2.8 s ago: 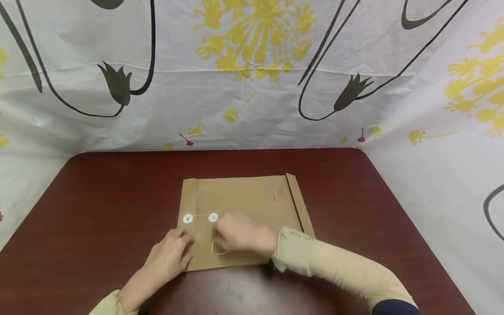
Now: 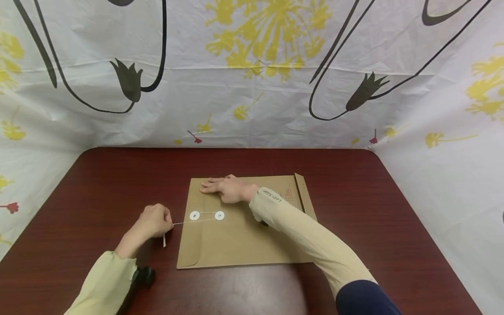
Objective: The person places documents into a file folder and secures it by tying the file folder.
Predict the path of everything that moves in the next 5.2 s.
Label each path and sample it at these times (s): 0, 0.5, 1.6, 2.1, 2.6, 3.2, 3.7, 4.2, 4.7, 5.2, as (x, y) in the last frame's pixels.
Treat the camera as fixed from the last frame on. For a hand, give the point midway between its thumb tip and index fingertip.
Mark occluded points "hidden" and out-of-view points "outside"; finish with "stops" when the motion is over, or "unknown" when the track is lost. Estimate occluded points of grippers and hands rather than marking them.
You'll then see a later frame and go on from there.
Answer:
white closure string of the file folder: (191, 221) (196, 217) (192, 209) (192, 210) (191, 210) (197, 208) (198, 209) (207, 210) stops
left hand: (171, 225) (177, 207) (196, 246) (197, 254) stops
right hand: (214, 191) (214, 191) (210, 192) (192, 197) (196, 197) (216, 195) (214, 198) (232, 203) (235, 207) (236, 206)

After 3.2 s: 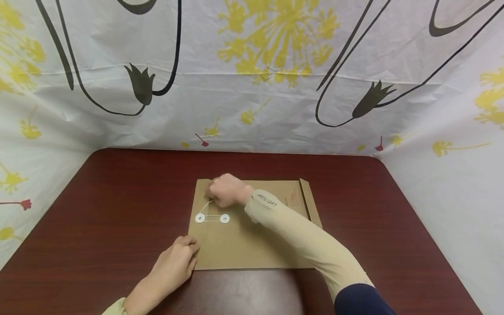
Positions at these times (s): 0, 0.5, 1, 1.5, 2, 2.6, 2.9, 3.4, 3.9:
white closure string of the file folder: (203, 210) (204, 210) (212, 212) (213, 215) stops
left hand: (202, 255) (201, 255) (201, 255) (201, 256) (200, 256) (200, 256) (200, 256) (200, 256) (226, 237)
right hand: (222, 197) (220, 201) (237, 206) (240, 210) (241, 209) (241, 218) (244, 224) (220, 193) (218, 194)

